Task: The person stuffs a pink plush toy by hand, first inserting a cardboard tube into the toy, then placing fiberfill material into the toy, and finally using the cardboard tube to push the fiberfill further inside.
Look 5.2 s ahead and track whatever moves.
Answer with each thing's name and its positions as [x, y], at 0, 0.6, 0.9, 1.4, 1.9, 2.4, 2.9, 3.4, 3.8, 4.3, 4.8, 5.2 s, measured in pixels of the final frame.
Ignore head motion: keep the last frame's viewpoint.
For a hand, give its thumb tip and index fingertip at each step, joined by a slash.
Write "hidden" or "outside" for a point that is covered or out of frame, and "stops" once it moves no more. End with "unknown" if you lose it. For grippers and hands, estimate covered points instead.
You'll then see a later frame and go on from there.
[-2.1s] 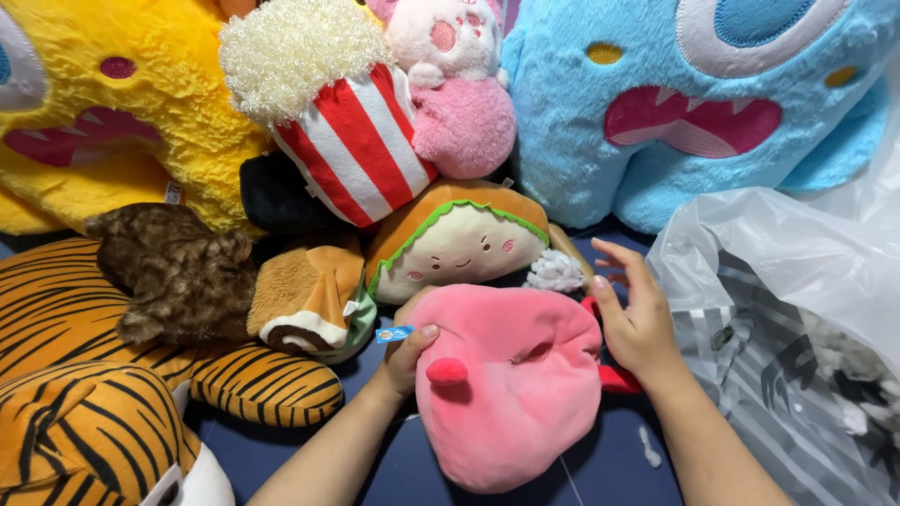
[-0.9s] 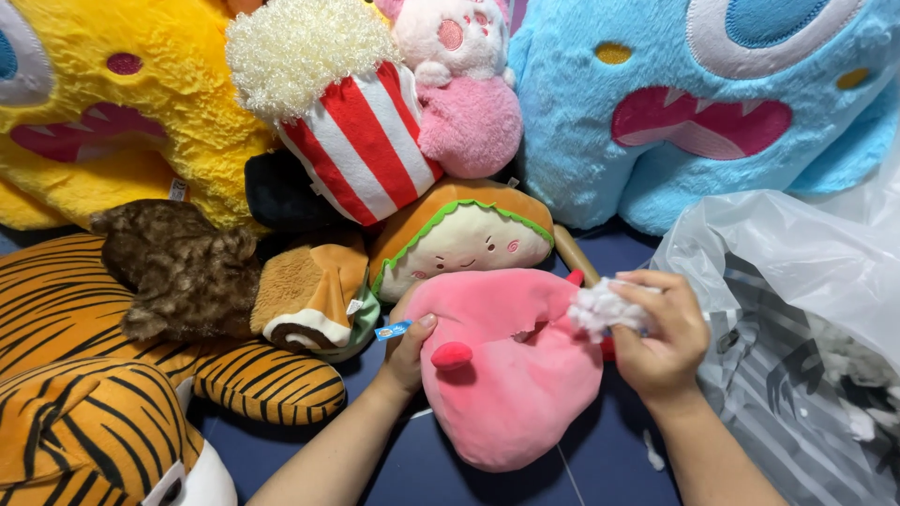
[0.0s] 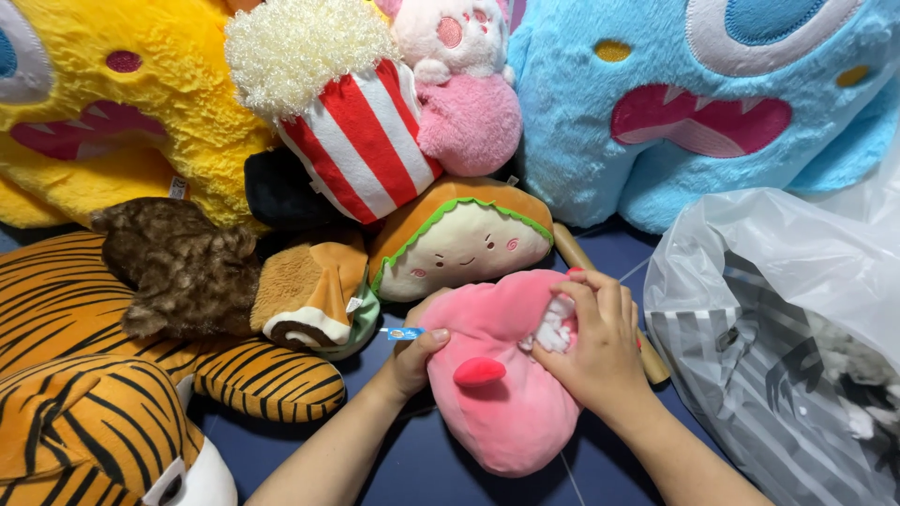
pink plush toy: [503, 368] [507, 368] [507, 363] [506, 365] [495, 362] [496, 401] [497, 402] [507, 365] [500, 368] [502, 371] [505, 363] [506, 372]
large white fiberfill clump: [553, 326] [526, 341] [520, 340] [540, 329] [535, 324] hidden hidden hidden hidden hidden hidden hidden
small white fiberfill tuft: hidden hidden hidden hidden hidden [548, 302] [572, 291] [602, 278] [526, 333] hidden hidden hidden
left hand: [441, 338]/[472, 298] [438, 326]/[461, 291] [439, 327]/[464, 290] [438, 325]/[463, 288] [423, 318]/[447, 285] [420, 320]/[444, 312] [420, 316]/[441, 311] [426, 312]/[446, 307] [435, 312]/[456, 293] [432, 321]/[458, 292] [433, 316]/[455, 298] [424, 314]/[449, 301]
right hand: [534, 343]/[553, 292] [533, 373]/[525, 360] [522, 357]/[518, 339] [537, 369]/[540, 358] [556, 350]/[543, 336] [582, 315]/[574, 280] [551, 317]/[532, 301] [595, 288]/[598, 285] [533, 339]/[527, 340] [537, 366]/[532, 364] [554, 314]/[567, 285] [588, 327]/[571, 289]

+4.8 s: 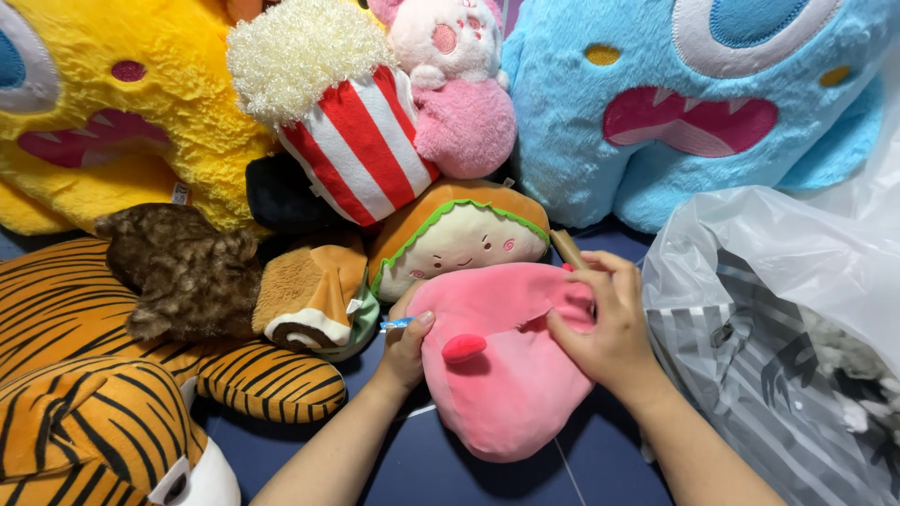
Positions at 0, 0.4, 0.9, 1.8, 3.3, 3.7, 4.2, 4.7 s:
pink plush toy: [503, 358] [505, 368] [506, 368] [505, 371] [513, 373] stops
brown cardboard tube: [607, 304] [598, 297] [652, 279] [732, 282] [657, 383] [644, 377] [598, 358] [672, 349]
right hand: [552, 310]/[564, 281] [586, 323]/[568, 286] [647, 297]/[625, 255] [693, 279]/[757, 264] [601, 367]/[607, 335] [663, 379]/[700, 355] [586, 389]/[579, 351] [661, 371]/[661, 338]

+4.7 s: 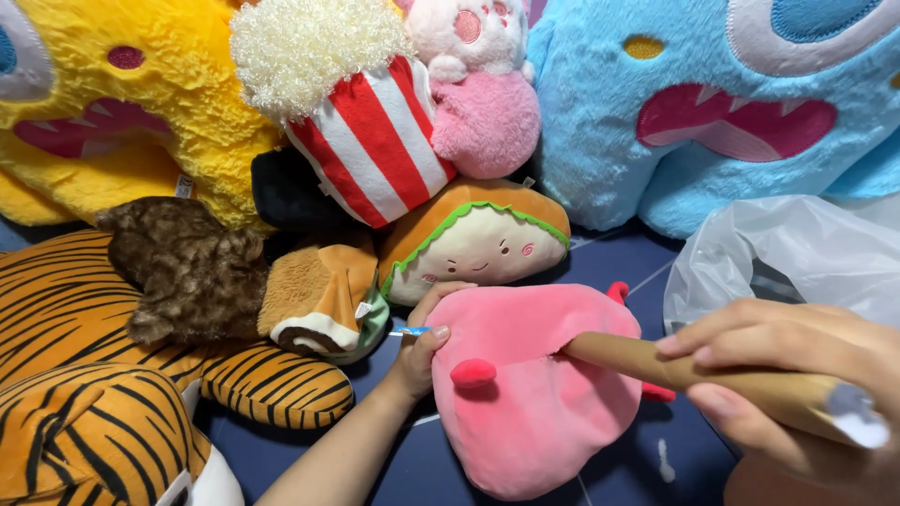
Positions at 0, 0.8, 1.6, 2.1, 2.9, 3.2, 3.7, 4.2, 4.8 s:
brown cardboard tube: [710, 377] [689, 392] [613, 294] [589, 317] [635, 328] [578, 339] [648, 323] [592, 320] [603, 323]
left hand: [443, 334]/[471, 292] [442, 332]/[475, 293] [436, 328]/[474, 288] [432, 327]/[471, 291] [441, 304]/[467, 289] [459, 330]/[483, 291] [445, 315]/[466, 285] stops
right hand: [694, 395]/[695, 361] [689, 408]/[680, 379] [634, 301]/[611, 287] [588, 337]/[585, 307] [657, 348]/[663, 311] [586, 350]/[593, 325] [672, 347]/[680, 307] [607, 335]/[606, 307] [616, 340]/[614, 308]

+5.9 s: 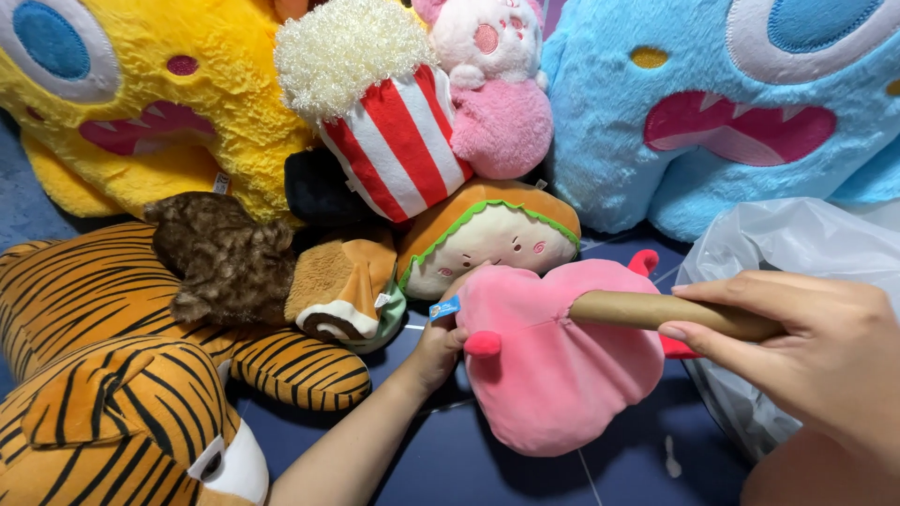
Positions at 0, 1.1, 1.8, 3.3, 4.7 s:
pink plush toy: [558, 354] [546, 393] [533, 383] [531, 392] [518, 391]
brown cardboard tube: [668, 315] [617, 329] [588, 328] [595, 333] [513, 423]
left hand: [472, 332]/[495, 268] [484, 335]/[504, 315] [479, 322]/[497, 300] [455, 306]/[492, 298] [463, 309]/[490, 290]
right hand: [680, 336]/[682, 296] [628, 346]/[627, 320] [588, 336]/[594, 317] [599, 338]/[600, 309] [505, 479]/[506, 464]

